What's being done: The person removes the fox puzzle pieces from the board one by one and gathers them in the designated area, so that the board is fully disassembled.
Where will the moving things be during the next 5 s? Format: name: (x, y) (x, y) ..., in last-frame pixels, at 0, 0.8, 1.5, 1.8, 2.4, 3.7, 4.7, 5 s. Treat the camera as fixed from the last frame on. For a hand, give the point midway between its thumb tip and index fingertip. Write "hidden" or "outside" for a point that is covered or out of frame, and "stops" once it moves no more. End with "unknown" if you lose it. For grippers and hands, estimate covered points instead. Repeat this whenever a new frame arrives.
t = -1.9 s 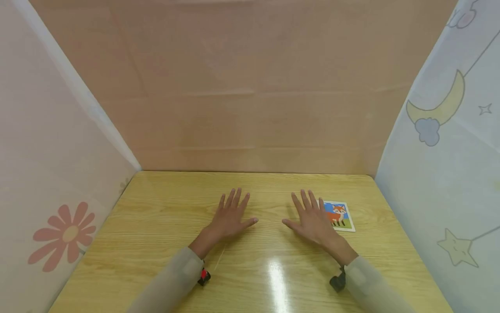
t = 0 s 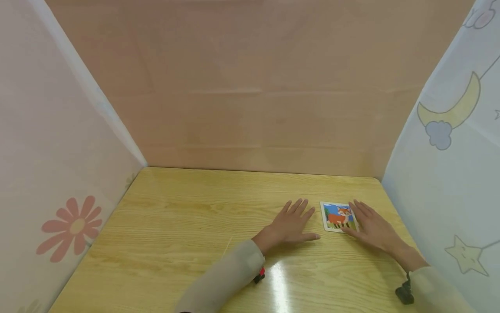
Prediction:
fox puzzle board: (338, 217) (340, 217) (338, 216) (334, 219) (322, 222) (285, 223) (275, 227) (274, 228)
left hand: (323, 224) (336, 233) (335, 235) unknown
right hand: (353, 219) (359, 223) (356, 224) (353, 227) (341, 229) (304, 228) (290, 235) (290, 234)

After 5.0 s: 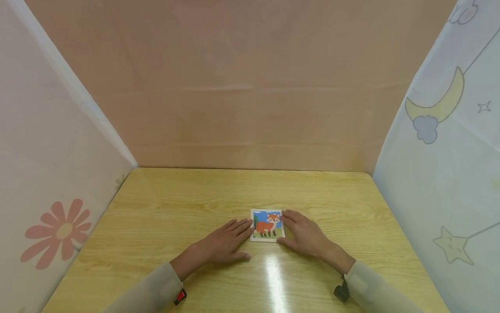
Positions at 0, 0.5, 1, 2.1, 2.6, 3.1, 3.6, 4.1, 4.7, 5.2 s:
right hand: (284, 232) (282, 222) (277, 216) (262, 216) stops

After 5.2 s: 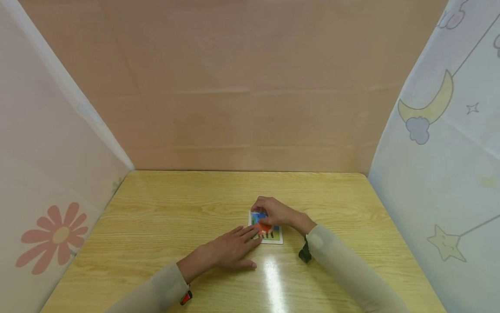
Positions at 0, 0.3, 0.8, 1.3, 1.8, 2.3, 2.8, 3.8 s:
blue and green corner puzzle piece: (256, 217) (256, 215) (257, 215) (260, 216) (264, 215) (273, 215) (282, 217) (300, 218)
right hand: (258, 219) (258, 219) (259, 219) (262, 219) (268, 219) (276, 220) (286, 219) (305, 220)

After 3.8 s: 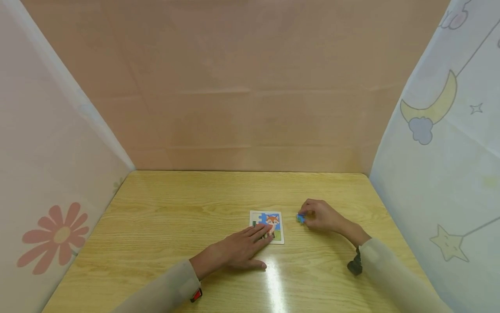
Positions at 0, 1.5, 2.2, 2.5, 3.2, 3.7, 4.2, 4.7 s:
right hand: (306, 221) (304, 218) (284, 215) (276, 218) (268, 220) stops

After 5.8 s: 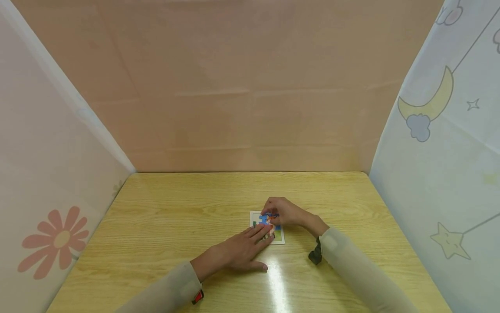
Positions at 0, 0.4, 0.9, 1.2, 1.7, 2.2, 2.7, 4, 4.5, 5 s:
blue puzzle piece with fox ear: (266, 218) (266, 218) (265, 218) (265, 218) (266, 217) (269, 214) (279, 213) (310, 218) (317, 220) (317, 219)
right hand: (269, 221) (269, 220) (270, 219) (270, 219) (271, 219) (276, 215) (286, 215) (319, 219) (325, 221) (325, 223)

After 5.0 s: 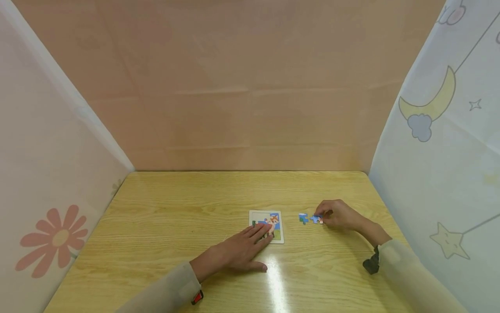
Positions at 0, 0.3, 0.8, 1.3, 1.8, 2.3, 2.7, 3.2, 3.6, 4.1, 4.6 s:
right hand: (324, 222) (324, 222) (320, 218) (303, 217) (288, 219) (279, 221) (277, 224) stops

